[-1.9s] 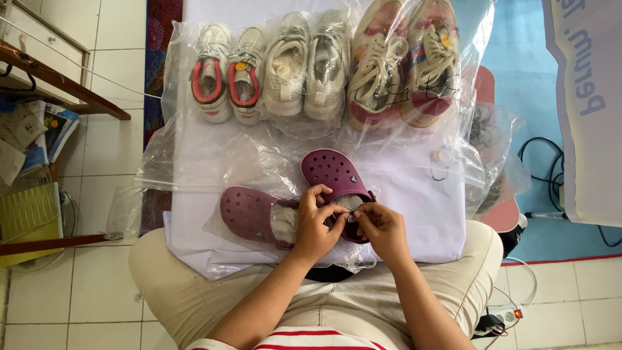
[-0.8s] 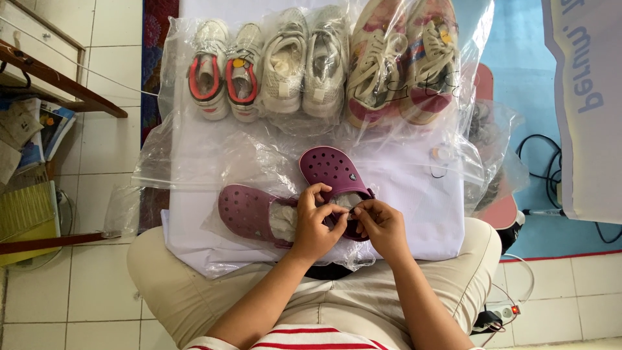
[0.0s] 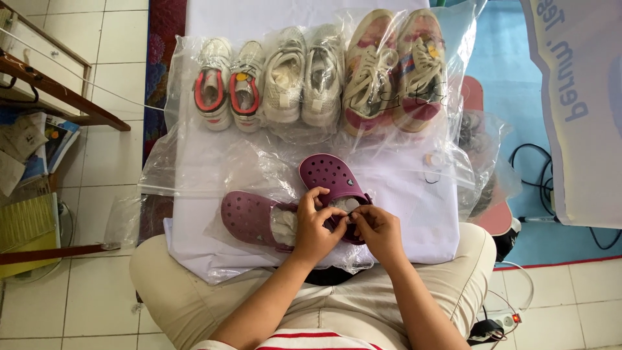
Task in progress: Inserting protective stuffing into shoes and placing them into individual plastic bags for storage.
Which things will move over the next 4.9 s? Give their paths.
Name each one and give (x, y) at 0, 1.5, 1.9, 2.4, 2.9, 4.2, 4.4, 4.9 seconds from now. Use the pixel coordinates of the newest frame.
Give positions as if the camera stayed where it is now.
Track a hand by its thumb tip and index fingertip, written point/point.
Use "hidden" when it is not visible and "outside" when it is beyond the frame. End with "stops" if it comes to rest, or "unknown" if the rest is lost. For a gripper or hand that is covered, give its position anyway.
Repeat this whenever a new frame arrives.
small yellow tag with black tie: (349, 218) (353, 217) (353, 212) (347, 205) stops
right hand: (353, 215)/(352, 214) (360, 211)/(361, 205) (360, 211)/(360, 207) (354, 210)/(353, 209) (358, 219)/(361, 216) (354, 224)/(352, 221) (355, 224)/(353, 220) (359, 222)/(356, 216)

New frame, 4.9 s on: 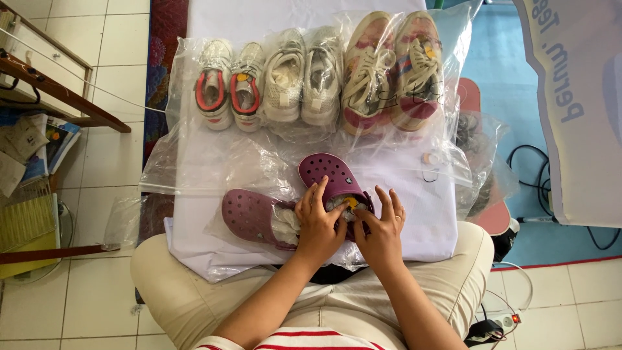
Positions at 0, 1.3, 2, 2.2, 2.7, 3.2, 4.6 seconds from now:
purple clog: (335, 193) (335, 193) (335, 193) (335, 193) (335, 193) (336, 196) (389, 196)
purple clog in clear plastic bag: (264, 219) (264, 219) (264, 219) (264, 219) (264, 219) (264, 219) (244, 218)
left hand: (340, 217)/(349, 208) (335, 217)/(346, 207) (339, 216)/(346, 205) (339, 216)/(344, 206) (338, 216)/(344, 204) (298, 200)/(303, 190) (242, 201)/(226, 177)
right hand: (358, 220)/(355, 214) (349, 213)/(354, 209) (359, 218)/(364, 215) (360, 218)/(364, 214) (361, 216)/(362, 213) (365, 220)/(372, 208) (426, 209)/(432, 199)

